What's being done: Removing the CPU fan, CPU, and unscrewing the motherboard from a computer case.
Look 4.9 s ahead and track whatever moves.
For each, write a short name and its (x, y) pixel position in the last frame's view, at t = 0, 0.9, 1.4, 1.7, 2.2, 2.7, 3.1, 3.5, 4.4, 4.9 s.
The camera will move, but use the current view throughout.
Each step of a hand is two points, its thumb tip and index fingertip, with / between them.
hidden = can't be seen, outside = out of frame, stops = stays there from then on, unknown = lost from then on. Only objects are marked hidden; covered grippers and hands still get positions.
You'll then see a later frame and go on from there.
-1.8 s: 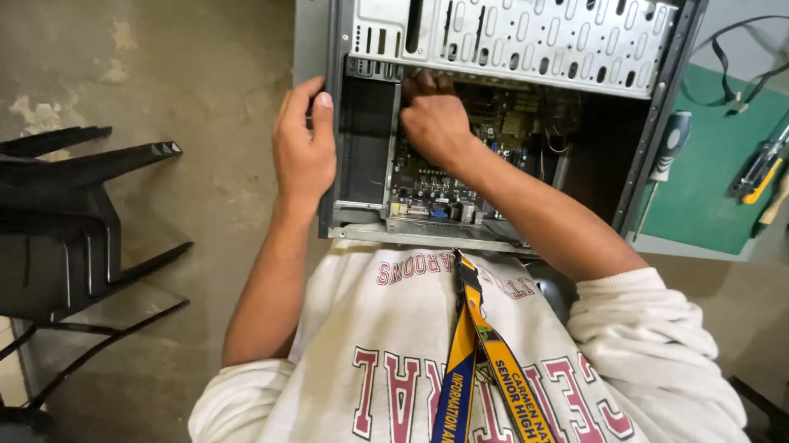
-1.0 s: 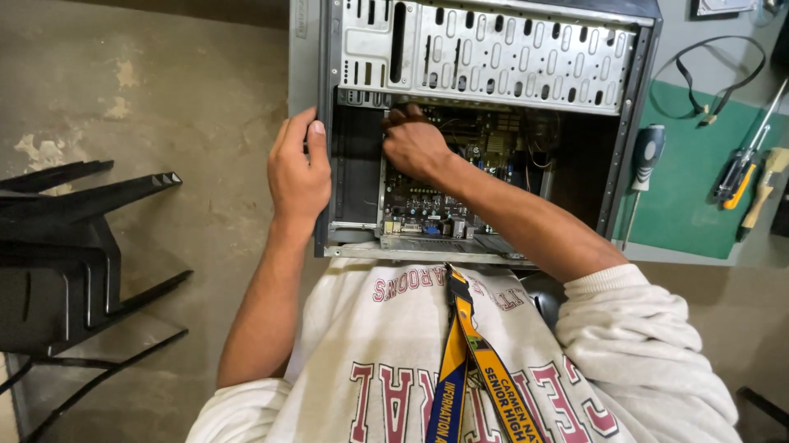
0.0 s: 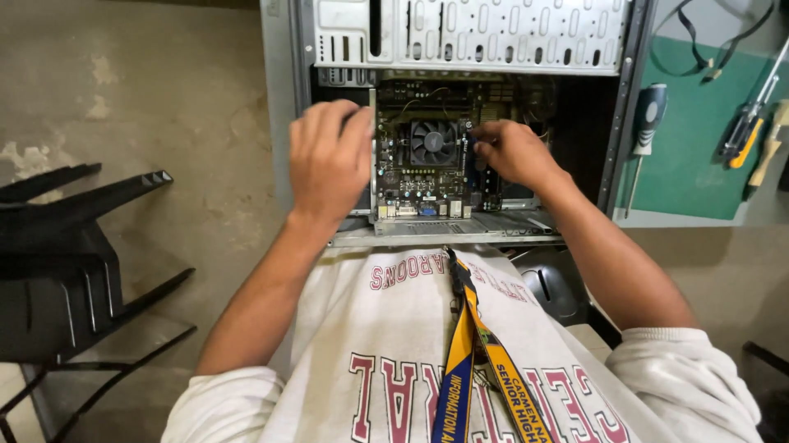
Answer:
left hand: (366, 125)/(369, 115) (385, 124)/(384, 118) (384, 127)/(380, 122) (398, 170)/(403, 141) (402, 155)/(396, 152) (400, 144)/(393, 147) (401, 141)/(396, 142) (407, 124)/(402, 149) (398, 133)/(396, 155) (394, 134)/(388, 148)
right hand: (477, 150)/(475, 138) (461, 151)/(463, 141) (474, 147)/(469, 136) (474, 142)/(473, 135) (481, 134)/(477, 126) (482, 136)/(475, 129) (469, 145)/(464, 135) (457, 150)/(463, 140) stops

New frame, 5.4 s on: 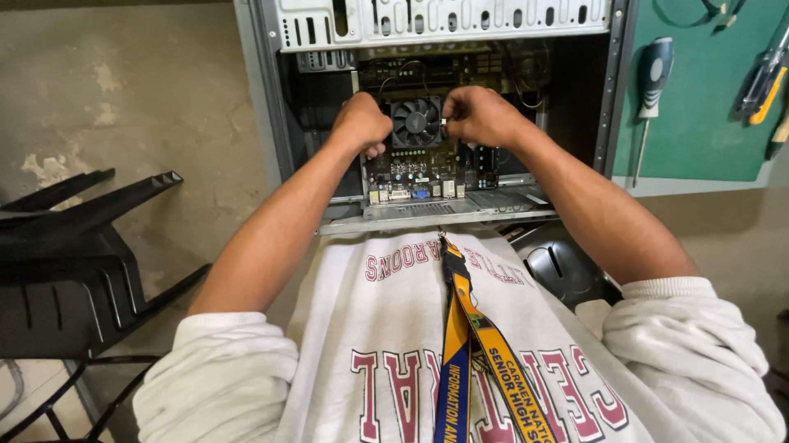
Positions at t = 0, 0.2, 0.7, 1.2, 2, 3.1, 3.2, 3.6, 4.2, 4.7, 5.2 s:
black CPU cooler fan: (415, 123) (417, 121) (422, 119) (446, 119) (603, 50) outside outside outside hidden hidden hidden
left hand: (382, 127)/(380, 139) (381, 124)/(377, 134) (387, 128)/(389, 138) (409, 134)/(391, 134) (309, 75)/(256, 36) (315, 100)/(259, 79) (314, 99)/(257, 76) (316, 95)/(255, 62) (361, 346)/(363, 329) (369, 335)/(369, 333) (369, 348)/(377, 345)
right hand: (446, 132)/(447, 122) (441, 132)/(446, 121) (448, 127)/(444, 109) (461, 107)/(457, 101) (634, 38)/(625, 10) outside outside outside (656, 79)/(680, 79) (632, 82)/(658, 76) (632, 86)/(661, 78)

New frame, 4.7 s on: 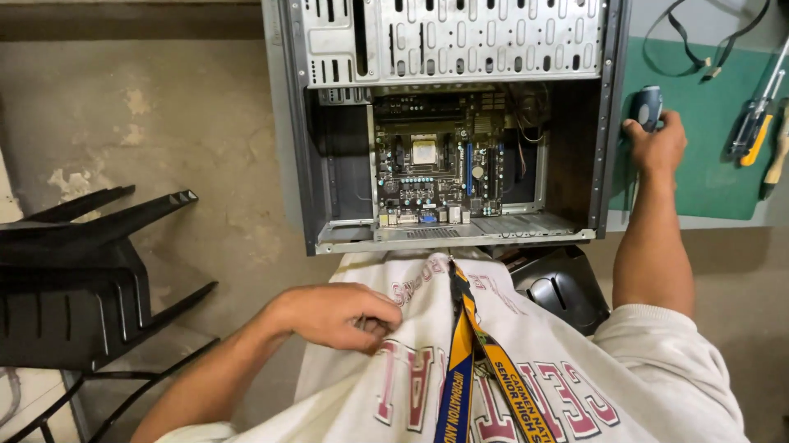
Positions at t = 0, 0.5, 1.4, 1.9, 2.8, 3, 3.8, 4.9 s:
square CPU chip: (424, 153) (424, 153) (424, 153) (424, 153) (424, 153) (424, 153) hidden (441, 192)
left hand: (373, 344)/(374, 342) (373, 355)/(381, 353) (354, 169)/(355, 165) (392, 108)/(389, 104) (389, 118)/(388, 114) (393, 124)/(395, 117) (421, 146)/(421, 143) (413, 193)/(463, 204)
right hand: (627, 118)/(652, 113) (627, 122)/(654, 116) (721, 80)/(734, 76) (431, 161)/(460, 168) (430, 167)/(454, 169) (445, 141)/(461, 149) (476, 132)/(479, 135) (475, 133)/(477, 136)

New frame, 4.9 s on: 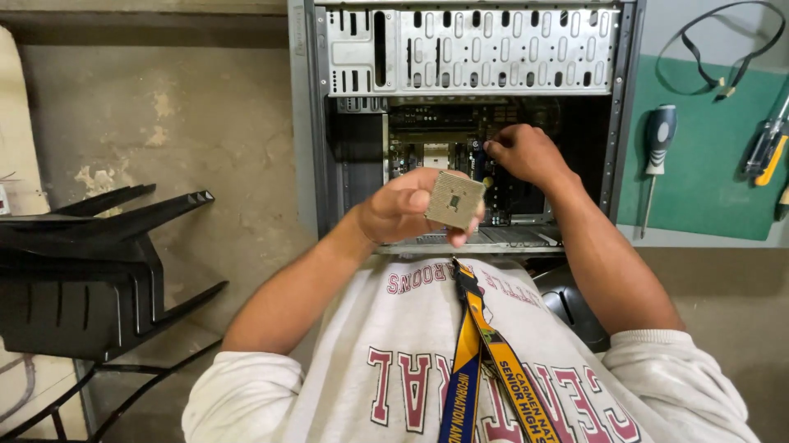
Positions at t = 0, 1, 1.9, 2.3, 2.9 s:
square CPU chip: (455, 201) (485, 224) (472, 194) (487, 190) outside
left hand: (429, 201)/(476, 213) (454, 241)/(518, 221) (450, 210)/(487, 193) (461, 198)/(497, 186) (285, 123)/(257, 107)
right hand: (489, 146)/(491, 148) (489, 144)/(491, 145) (493, 247)/(489, 136) (488, 218)/(491, 140) outside

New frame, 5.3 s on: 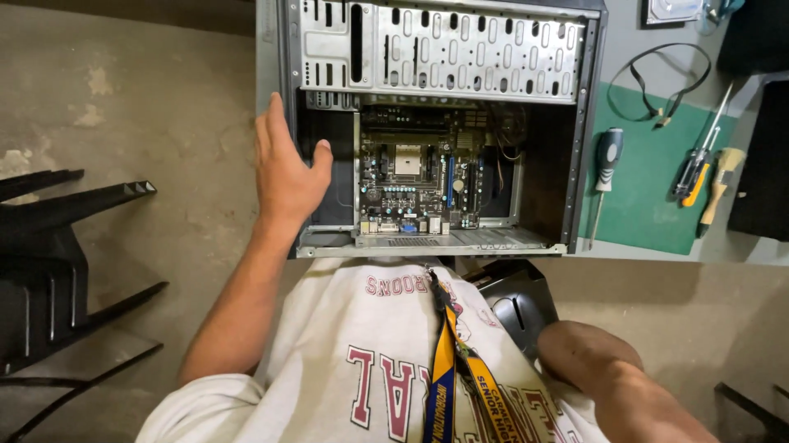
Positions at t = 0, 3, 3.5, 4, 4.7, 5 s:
blue and white handled screwdriver: (605, 178) hidden (673, 170) (679, 195) (634, 188) (602, 173)
left hand: (321, 141)/(274, 90) (306, 132)/(267, 95) (322, 131)/(311, 104) (343, 126)/(343, 134) (351, 123)/(349, 118) (354, 123)/(345, 116)

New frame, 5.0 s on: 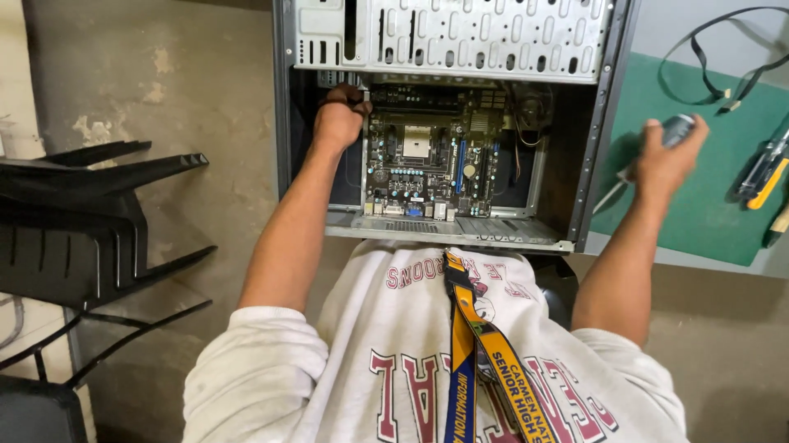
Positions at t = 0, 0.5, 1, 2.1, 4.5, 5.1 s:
blue and white handled screwdriver: (641, 166) (618, 139) stops
left hand: (366, 105)/(359, 97) (357, 112)/(368, 107) (361, 108)/(361, 111) (361, 105)/(359, 108) (353, 106)/(344, 125) (362, 129)/(348, 134)
right hand: (655, 120)/(690, 112) (662, 87)/(652, 79) (477, 147)/(473, 134) (466, 130)/(471, 123) (701, 63)/(688, 87) (604, 164)/(619, 163)

